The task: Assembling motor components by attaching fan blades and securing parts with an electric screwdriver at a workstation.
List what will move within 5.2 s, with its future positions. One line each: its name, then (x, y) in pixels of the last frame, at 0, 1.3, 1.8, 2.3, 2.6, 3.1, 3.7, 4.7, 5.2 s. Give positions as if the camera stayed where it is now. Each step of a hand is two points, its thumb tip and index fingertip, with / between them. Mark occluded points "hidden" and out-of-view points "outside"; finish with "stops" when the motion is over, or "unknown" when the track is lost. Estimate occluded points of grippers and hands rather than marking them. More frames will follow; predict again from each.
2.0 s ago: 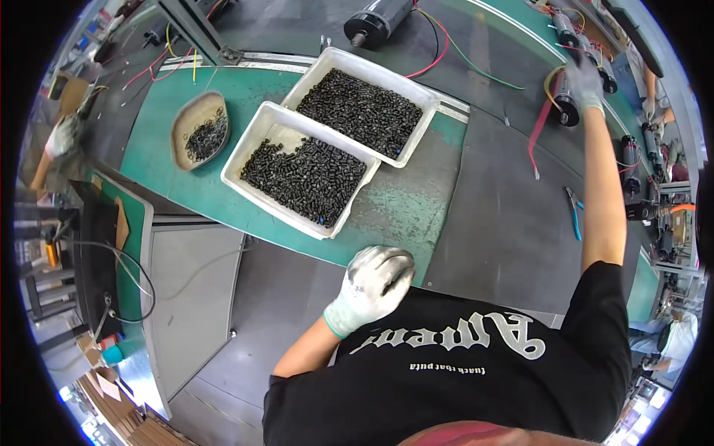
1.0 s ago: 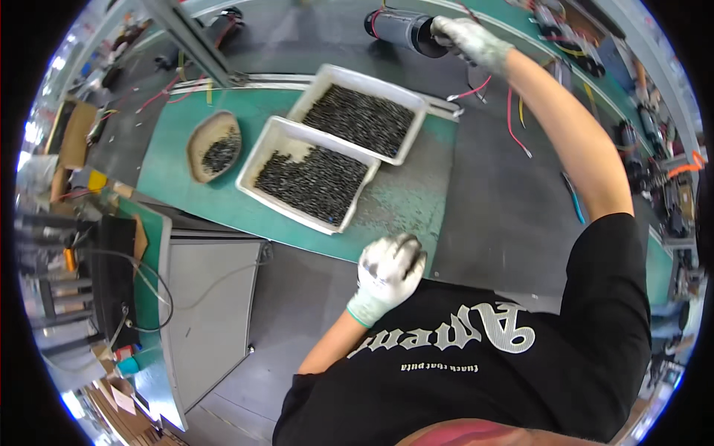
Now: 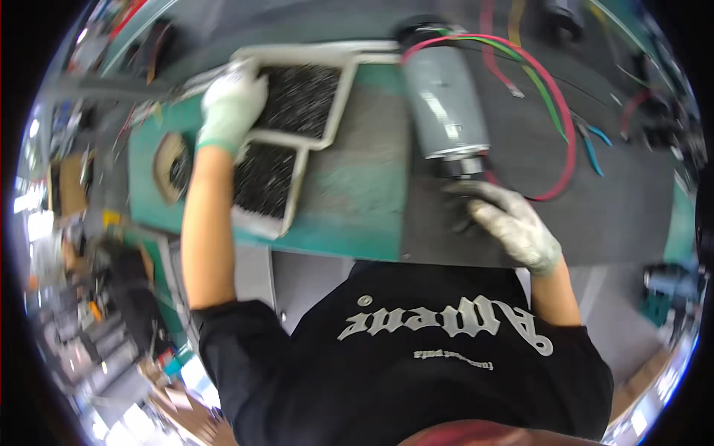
grey cylindrical motor with wires: (443, 98) (447, 112) (447, 112) (447, 112) (447, 112) (447, 112) (447, 112) (458, 135) (461, 135)
black and grey power screwdriver: (664, 136) (621, 205) (615, 210) (609, 218) (626, 218) (636, 213) (618, 202) (576, 177) (560, 169)
left hand: (259, 76)/(251, 63) (248, 82)/(245, 69) (244, 86)/(238, 75) (246, 88)/(241, 76) (346, 157)/(380, 128) (443, 179)/(472, 183) (469, 188)/(489, 190) (469, 182)/(486, 186) (478, 183)/(474, 178)
right hand: (475, 207)/(452, 194) (612, 206)/(621, 155) (608, 205)/(618, 155) (607, 213)/(615, 155) (662, 229)/(663, 151) (636, 220)/(651, 150) (617, 198)/(636, 145) (585, 163)/(603, 122) (561, 147)/(575, 108)

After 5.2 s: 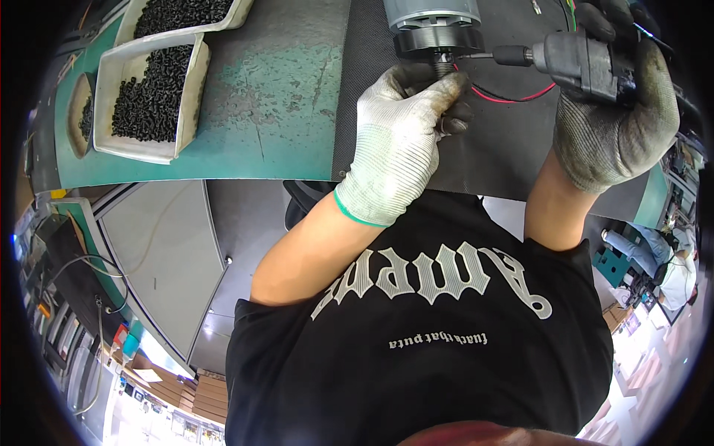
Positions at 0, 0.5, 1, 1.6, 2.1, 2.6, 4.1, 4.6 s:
grey cylindrical motor with wires: (433, 22) (442, 24) outside outside outside outside (429, 28) (431, 29)
black and grey power screwdriver: (587, 65) (554, 48) (598, 62) (616, 116) (617, 111) (627, 139) (600, 84) (575, 68)
left hand: (455, 75)/(448, 73) (462, 73)/(448, 72) (445, 78)/(462, 97) (136, 79)/(126, 81) (134, 57)/(123, 64) (323, 47)/(369, 68) (427, 79)/(458, 109) (428, 67)/(445, 68)
right hand: (586, 40)/(606, 4) (568, 45)/(579, 7) (632, 53)/(620, 28) (623, 104)/(630, 87) (628, 99)/(633, 83) (671, 145)/(663, 91) unknown

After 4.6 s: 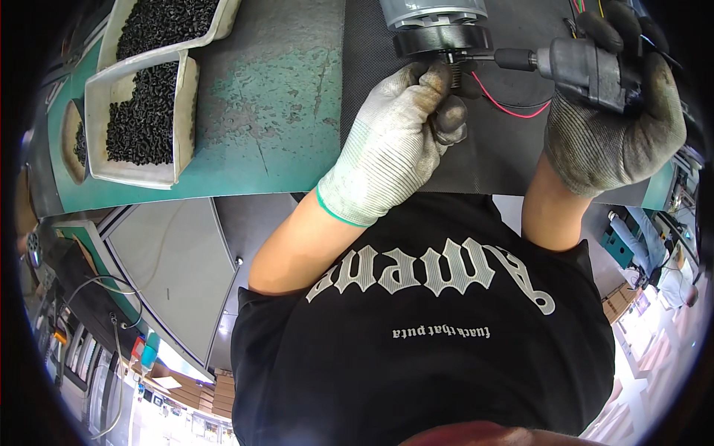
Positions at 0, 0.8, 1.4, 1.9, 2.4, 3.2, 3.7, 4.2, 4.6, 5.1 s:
grey cylindrical motor with wires: (435, 22) (449, 22) (500, 12) stops
black and grey power screwdriver: (594, 74) (611, 73) hidden hidden hidden hidden hidden hidden hidden hidden
blue-handled pliers: (576, 25) (584, 56) (585, 65) (586, 59) (586, 57) (572, 50) (555, 23) outside outside (600, 7)
left hand: (437, 69)/(455, 69) (472, 83)/(465, 92) (356, 116)/(323, 93) (82, 124)/(80, 125) (65, 141)/(68, 138) outside outside unknown

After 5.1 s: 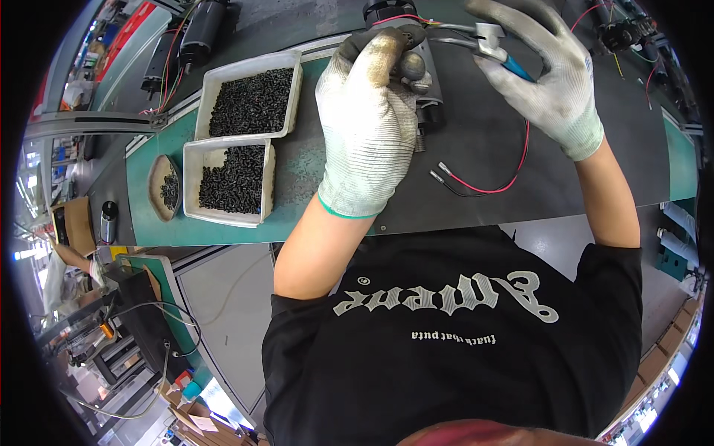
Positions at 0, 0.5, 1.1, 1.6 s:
grey cylindrical motor with wires: (427, 89) (427, 89) (405, 64) (421, 62)
blue-handled pliers: (493, 42) (474, 46) (453, 13) (574, 108)
left hand: (385, 39)/(405, 32) (390, 42)/(411, 42) outside/(357, 11) (475, 34)/outside
right hand: (491, 62)/outside (491, 66)/outside (452, 7)/(445, 12) (560, 122)/(522, 71)

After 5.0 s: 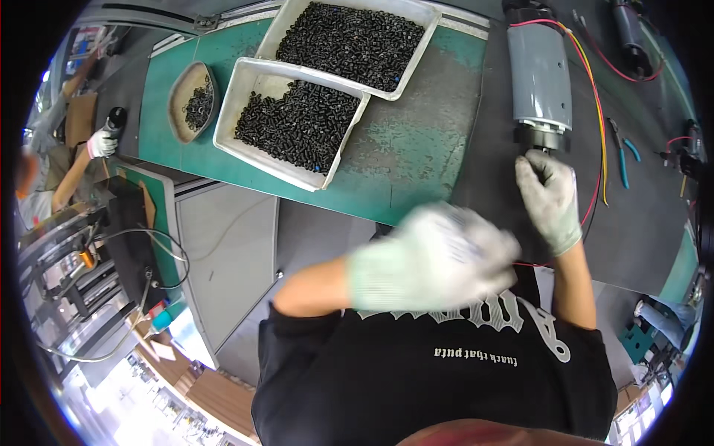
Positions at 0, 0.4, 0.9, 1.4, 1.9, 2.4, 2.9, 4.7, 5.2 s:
black and grey power screwdriver: (689, 162) (689, 162) (688, 147) (683, 215) (671, 217) (627, 230) (623, 233) (641, 200) (641, 202)
left hand: (488, 279)/(484, 251) (349, 10)/(330, 2) (323, 10)/(312, 1) (512, 91)/(537, 90) (552, 150)/(568, 156) (543, 215)/(538, 220) (535, 195)/(537, 224) (374, 112)/(357, 103) (272, 84)/(256, 87)
right hand: (521, 162)/(535, 178) (659, 226)/(634, 191) (685, 150)/(686, 130) unknown

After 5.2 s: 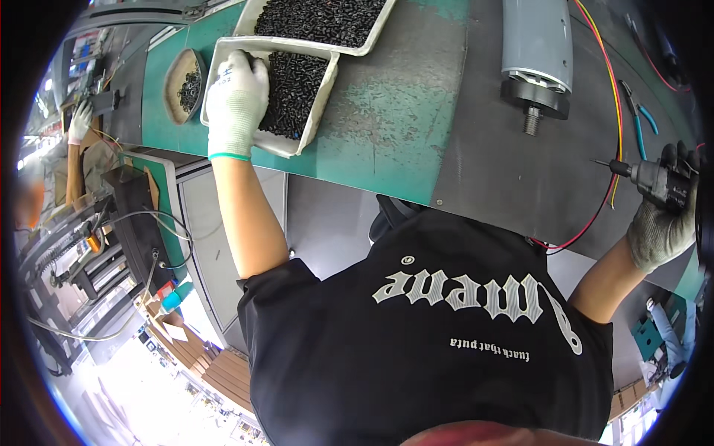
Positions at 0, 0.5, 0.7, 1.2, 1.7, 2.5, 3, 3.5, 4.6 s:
grey cylindrical motor with wires: (538, 54) (538, 54) (538, 54) (538, 54) (538, 54) (535, 82) (536, 81) (520, 62) (545, 49)
black and grey power screwdriver: (663, 184) (686, 211) (680, 223) (683, 220) (675, 215) (630, 152) (623, 144) hidden hidden
left hand: (260, 58)/(246, 62) (530, 133)/(544, 156) (538, 142)/(561, 154) (528, 136)/(557, 133) (549, 140)/(553, 147) (524, 127)/(548, 132) (533, 134)/(550, 146) (533, 134)/(515, 126) (189, 63)/(189, 64)

